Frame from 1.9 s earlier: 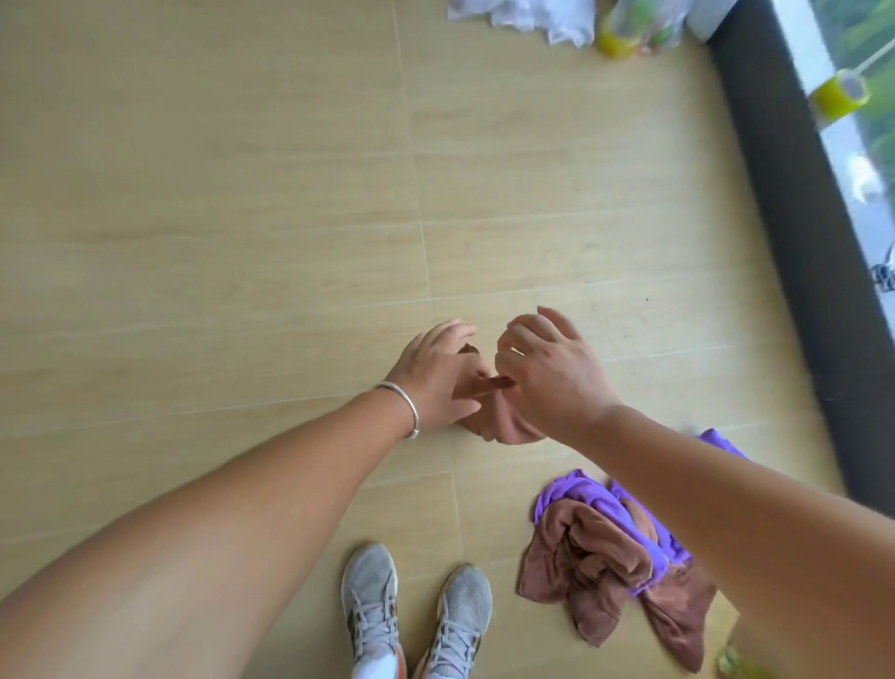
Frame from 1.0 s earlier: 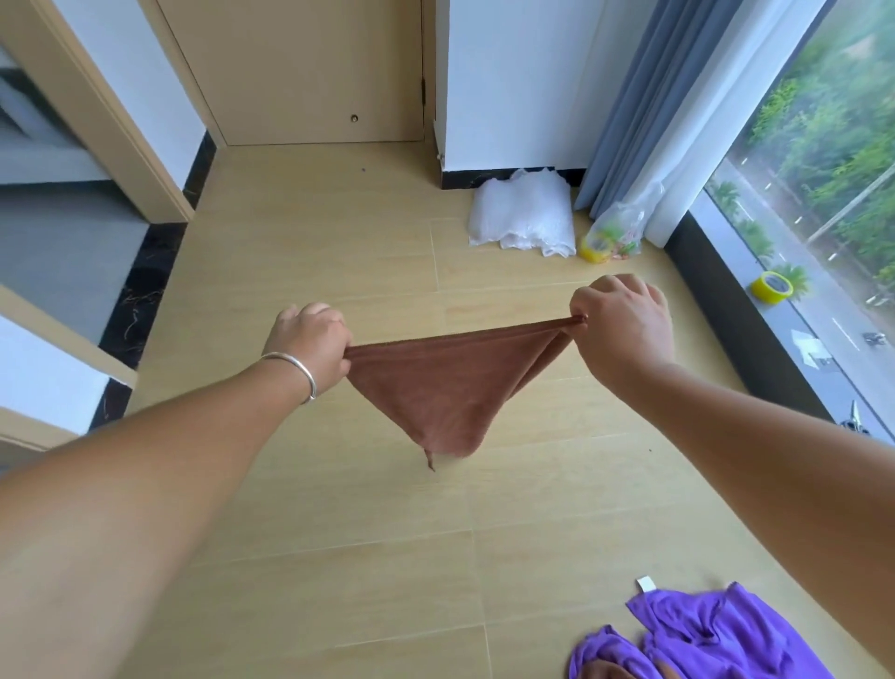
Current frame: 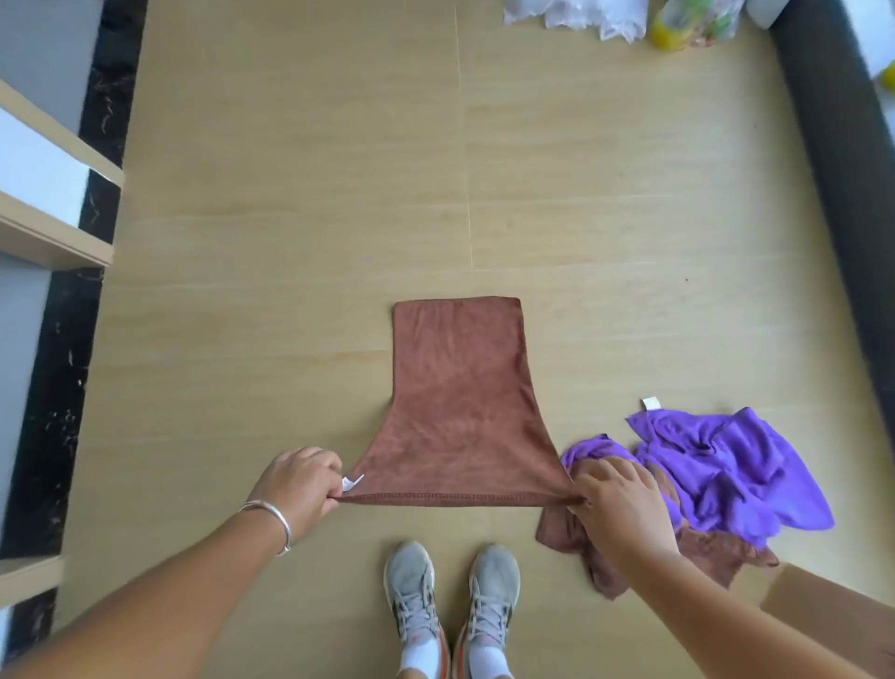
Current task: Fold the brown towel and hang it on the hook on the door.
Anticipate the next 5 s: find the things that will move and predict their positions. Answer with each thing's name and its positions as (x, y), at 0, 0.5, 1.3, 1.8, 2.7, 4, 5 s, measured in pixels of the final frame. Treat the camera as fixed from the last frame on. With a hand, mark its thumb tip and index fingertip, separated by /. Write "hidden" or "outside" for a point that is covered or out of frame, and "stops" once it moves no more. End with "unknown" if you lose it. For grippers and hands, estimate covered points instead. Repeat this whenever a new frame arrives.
brown towel: (460, 413) (455, 430) (460, 408) (459, 406) (450, 359) (485, 217) hidden
left hand: (340, 495)/(336, 492) (372, 451)/(368, 454) (401, 327)/(400, 330) (440, 419)/(441, 386) (407, 420)/(409, 399) (273, 107)/(307, 107) unknown
right hand: (585, 540)/(583, 516) (548, 469)/(548, 462) (531, 338)/(530, 331) (481, 416)/(485, 387) (486, 424)/(479, 400) (705, 72)/(680, 106) unknown

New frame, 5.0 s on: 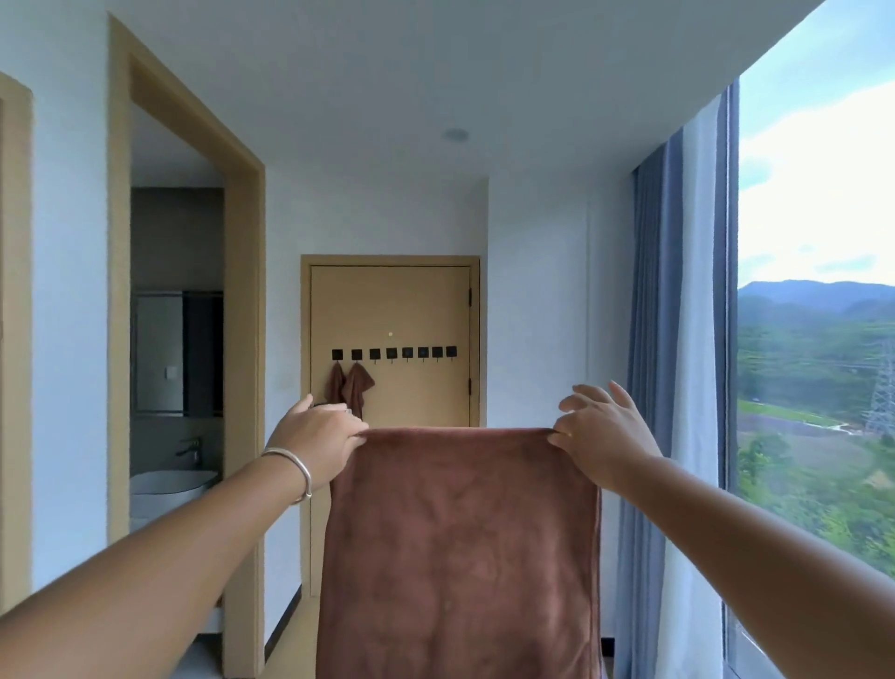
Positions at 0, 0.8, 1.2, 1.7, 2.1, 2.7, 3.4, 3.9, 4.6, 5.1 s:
brown towel: (461, 553) (420, 539) (371, 534) (369, 490) (380, 453) (350, 421) (356, 408) (370, 399) (360, 388) (366, 380)
left hand: (359, 428)/(366, 436) (304, 423)/(303, 431) (274, 429)/(275, 434) (297, 415)/(296, 422) (320, 393)/(318, 397) (310, 379)/(310, 381) (324, 376)/(324, 379) (341, 372)/(341, 373) (339, 362)/(341, 365) (352, 360)/(362, 357)
right hand: (549, 429)/(546, 426) (507, 421)/(504, 414) (456, 423)/(462, 417) (432, 412)/(437, 416) (427, 390)/(432, 397) (391, 378)/(396, 383) (389, 375)/(393, 379) (397, 371)/(398, 372) (386, 363)/(389, 366) (392, 359)/(386, 357)

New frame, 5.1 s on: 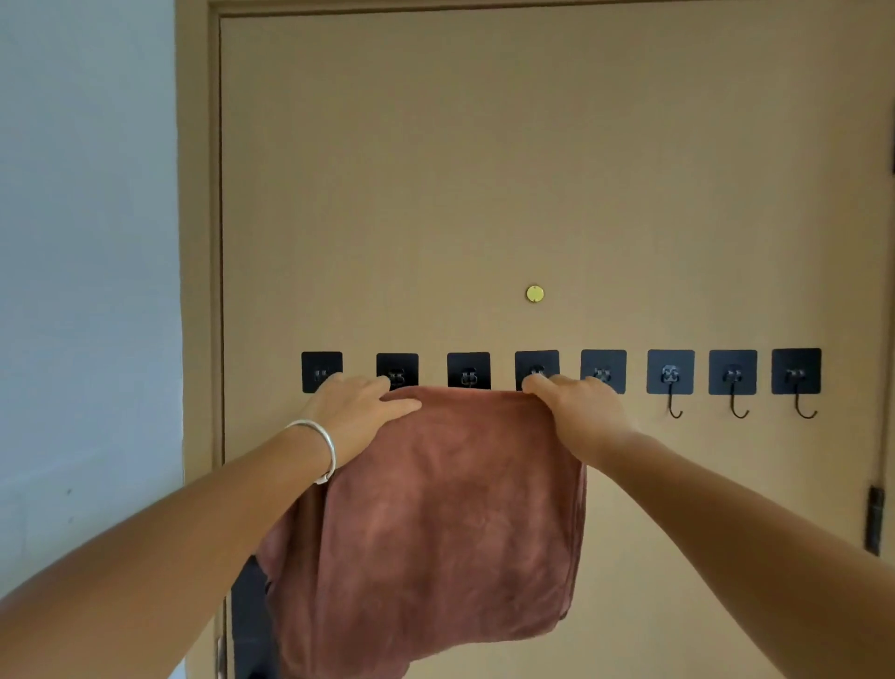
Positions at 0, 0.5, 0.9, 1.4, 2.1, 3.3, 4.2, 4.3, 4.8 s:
brown towel: (450, 515) (464, 509) (470, 529) (473, 522) (483, 450) hidden hidden hidden hidden
left hand: (380, 406)/(424, 391) (403, 414)/(432, 395) (446, 469)/(447, 462) (436, 442)/(439, 440) (720, 432)/(716, 368) unknown
right hand: (562, 404)/(530, 393) (515, 414)/(495, 399) (497, 450)/(479, 419) (507, 482)/(512, 476) (778, 444)/(793, 399) unknown

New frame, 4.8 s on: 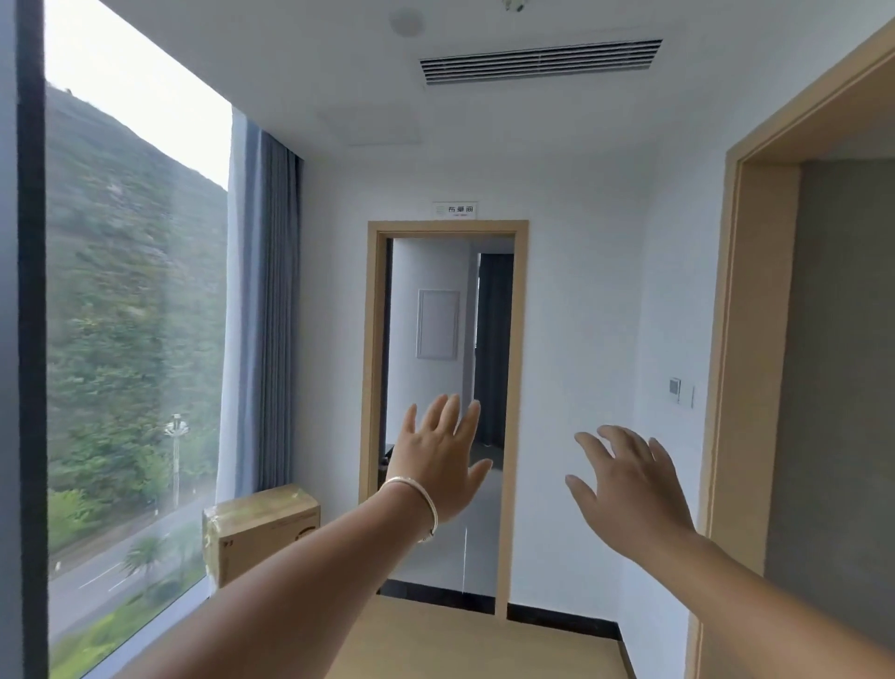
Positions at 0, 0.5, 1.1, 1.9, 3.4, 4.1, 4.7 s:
left hand: (491, 456)/(476, 398) (491, 436)/(481, 396) (509, 397)/(502, 370) (465, 385)/(461, 369) (284, 567)/(259, 570) outside outside
right hand: (571, 470)/(577, 432) (547, 446)/(555, 420) (549, 404)/(554, 387) (493, 390)/(496, 377) (312, 541)/(297, 537) outside outside

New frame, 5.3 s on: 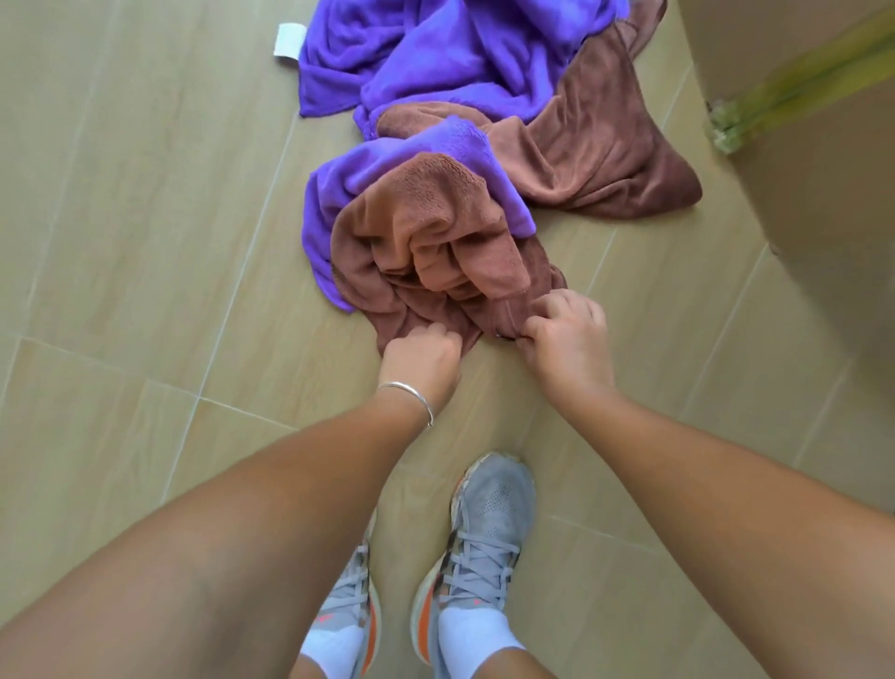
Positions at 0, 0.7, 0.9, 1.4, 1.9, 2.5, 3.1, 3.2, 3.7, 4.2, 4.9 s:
brown towel: (436, 255) hidden hidden hidden hidden hidden hidden hidden hidden outside (221, 473)

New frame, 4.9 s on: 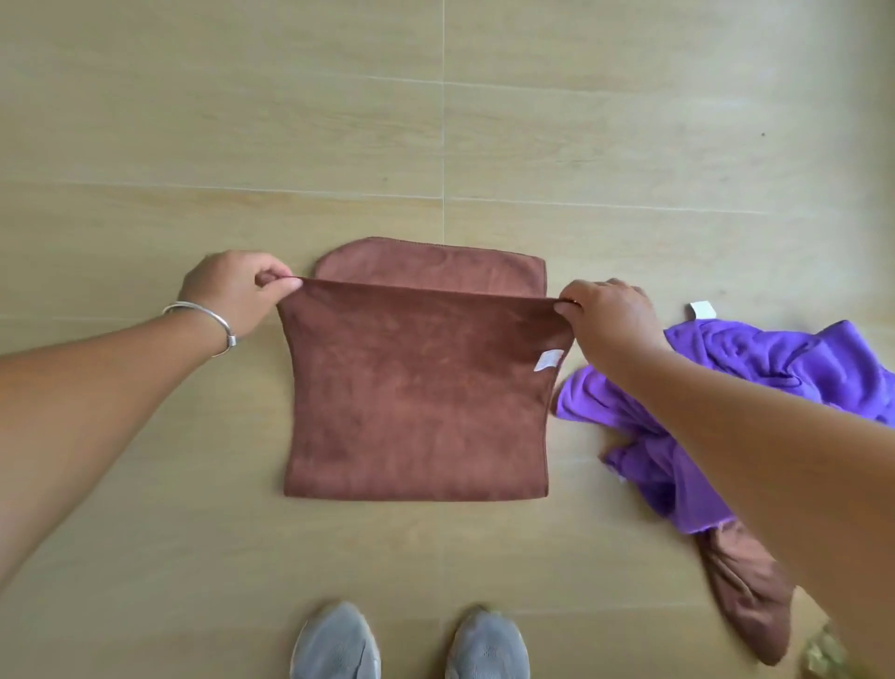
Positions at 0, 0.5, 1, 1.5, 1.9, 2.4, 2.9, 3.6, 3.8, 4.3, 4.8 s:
brown towel: (422, 378) (421, 361) (420, 358) (422, 356) (419, 337) hidden hidden hidden hidden hidden hidden
left hand: (297, 283)/(291, 285) (326, 252)/(320, 218) (367, 433)/(380, 377) (329, 467)/(341, 451) (294, 449)/(306, 431) unknown
right hand: (562, 298)/(568, 304) (533, 268)/(532, 242) (468, 410)/(463, 366) (496, 463)/(475, 428) (512, 437)/(504, 407) unknown

